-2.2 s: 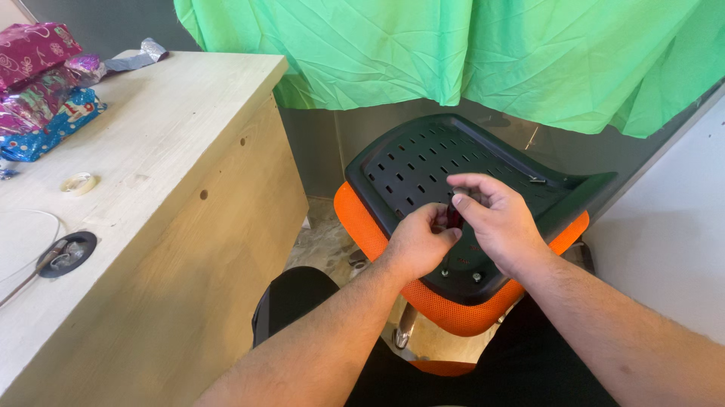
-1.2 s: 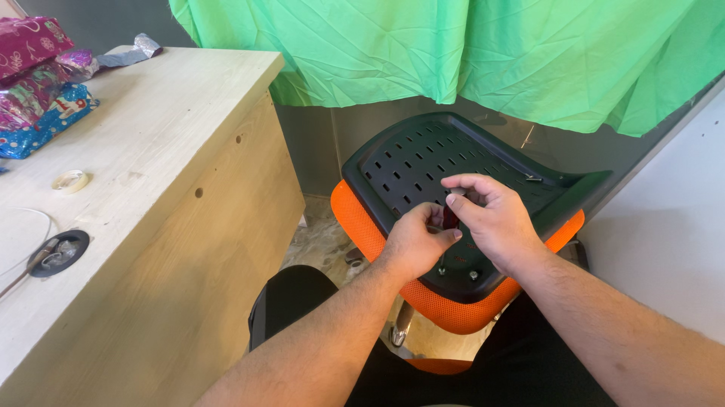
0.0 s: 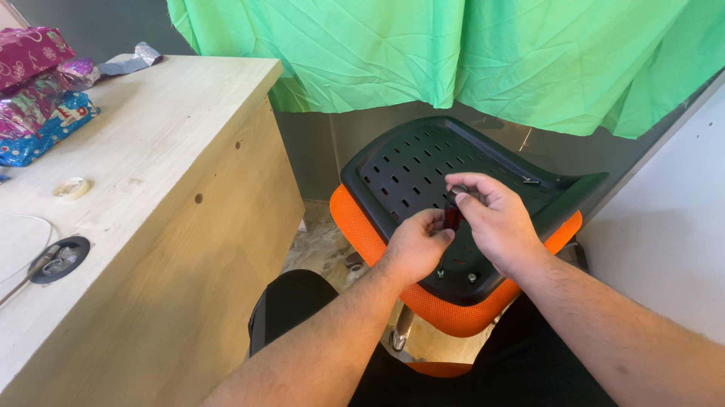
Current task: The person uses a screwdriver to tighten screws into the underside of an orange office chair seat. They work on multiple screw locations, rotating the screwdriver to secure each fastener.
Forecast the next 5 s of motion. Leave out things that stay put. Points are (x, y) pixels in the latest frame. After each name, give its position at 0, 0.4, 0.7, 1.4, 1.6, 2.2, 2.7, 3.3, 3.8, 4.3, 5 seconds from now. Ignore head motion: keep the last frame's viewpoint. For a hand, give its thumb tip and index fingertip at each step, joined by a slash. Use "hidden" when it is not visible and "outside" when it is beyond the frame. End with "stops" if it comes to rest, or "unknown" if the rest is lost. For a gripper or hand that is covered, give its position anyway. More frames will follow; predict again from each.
left hand: (455, 230)/(457, 217) (453, 234)/(447, 223) (454, 233)/(445, 222) (453, 225)/(454, 213) (456, 230)/(451, 217) (451, 227)/(453, 216) (452, 224)/(456, 213) (453, 227)/(453, 217) (453, 225)/(454, 214) (455, 230)/(457, 216) (437, 271)/(441, 260)

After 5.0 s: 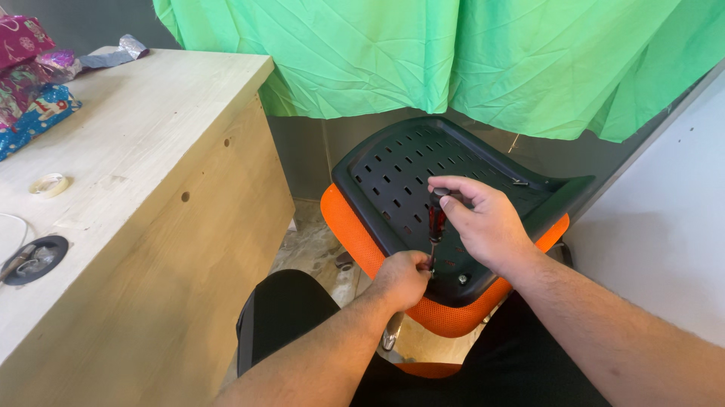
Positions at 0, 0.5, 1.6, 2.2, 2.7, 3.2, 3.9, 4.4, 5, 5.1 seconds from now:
red and black screwdriver: (436, 223) (438, 221) (442, 222) (443, 214) (444, 216) (443, 214) (445, 217) (443, 215) stops
left hand: (429, 274)/(432, 262) (431, 273)/(430, 265) (451, 248)/(442, 237) (451, 230)/(444, 211) (450, 232)/(441, 212) (447, 223)/(443, 209) (451, 231)/(445, 213) (451, 227)/(437, 215) (451, 225)/(439, 208) (454, 213)/(457, 199)
right hand: (444, 201)/(432, 186) (445, 198)/(434, 182) (448, 197)/(440, 182) (448, 194)/(439, 178) (448, 196)/(441, 184) (446, 199)/(438, 178) (450, 198)/(443, 177) (446, 198)/(440, 181) (448, 192)/(441, 179) (458, 187)/(446, 171)

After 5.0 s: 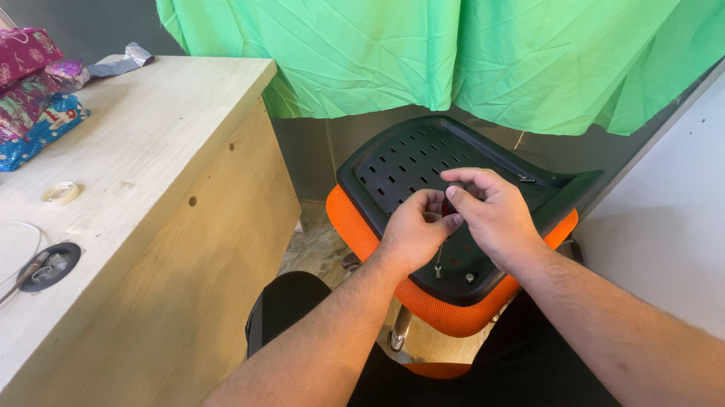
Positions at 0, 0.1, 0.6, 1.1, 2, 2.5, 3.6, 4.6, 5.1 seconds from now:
left hand: (455, 223)/(443, 207) (458, 211)/(461, 197) (457, 217)/(452, 202) (455, 224)/(446, 210) (450, 234)/(435, 218) (432, 274)/(438, 265) (439, 271)/(439, 264) (432, 269)/(436, 263) (438, 268)/(440, 258)
right hand: (452, 190)/(444, 177) (461, 185)/(449, 169) (458, 188)/(449, 174) (453, 193)/(446, 176) (448, 200)/(439, 182) (446, 200)/(439, 179) (448, 209)/(443, 170) stops

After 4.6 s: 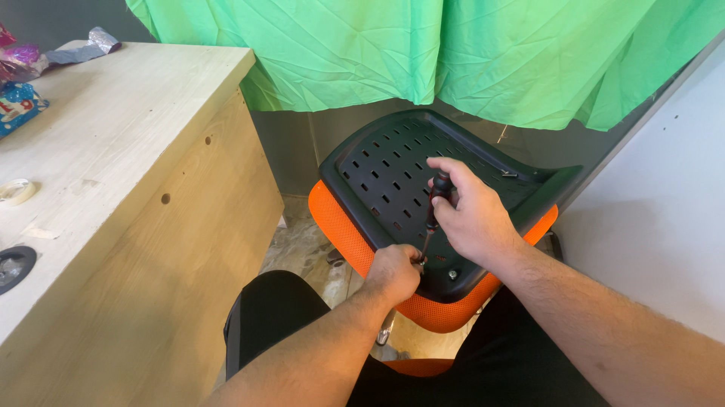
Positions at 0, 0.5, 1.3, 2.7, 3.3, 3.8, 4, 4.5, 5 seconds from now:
red and black screwdriver: (435, 209) (435, 206) (431, 206) (458, 214) (452, 217) (459, 217) (468, 212) (465, 210) (445, 211)
silver screw: (421, 261) (424, 258) (420, 258) hidden (415, 237) stops
silver screw: (452, 274) (452, 274) (452, 274) (452, 274) (452, 274) (444, 271) (440, 269) (431, 266) (431, 270)
left hand: (418, 267)/(423, 261) (425, 267)/(427, 255) (424, 264)/(419, 258) (443, 257)/(432, 242) (468, 286)/(443, 271) (437, 267)/(431, 257) (428, 271)/(424, 266) stops
right hand: (435, 201)/(431, 167) (434, 206)/(435, 161) (438, 203)/(431, 165) (462, 208)/(466, 189) (460, 209)/(466, 187) (471, 201)/(478, 177) (480, 188)/(488, 165) (470, 186)/(478, 165) (445, 193)/(451, 163)

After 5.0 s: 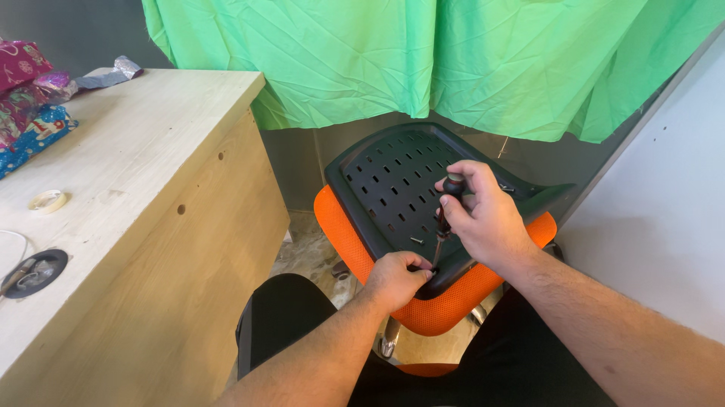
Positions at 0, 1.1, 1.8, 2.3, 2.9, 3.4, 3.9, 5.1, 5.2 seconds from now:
left hand: (430, 276)/(428, 270) (448, 234)/(441, 222) (452, 218)/(454, 210) (449, 231)/(440, 222) (450, 247)/(437, 235) (435, 279)/(428, 273) (452, 253)/(438, 248) (455, 204)/(456, 199) (451, 218)/(440, 209)
right hand: (446, 198)/(450, 169) (447, 187)/(437, 172) (461, 183)/(445, 169) (450, 182)/(439, 170) (451, 184)/(440, 171) (450, 186)/(437, 173) (452, 186)/(440, 171) (458, 180)/(442, 167) (450, 185)/(439, 171)

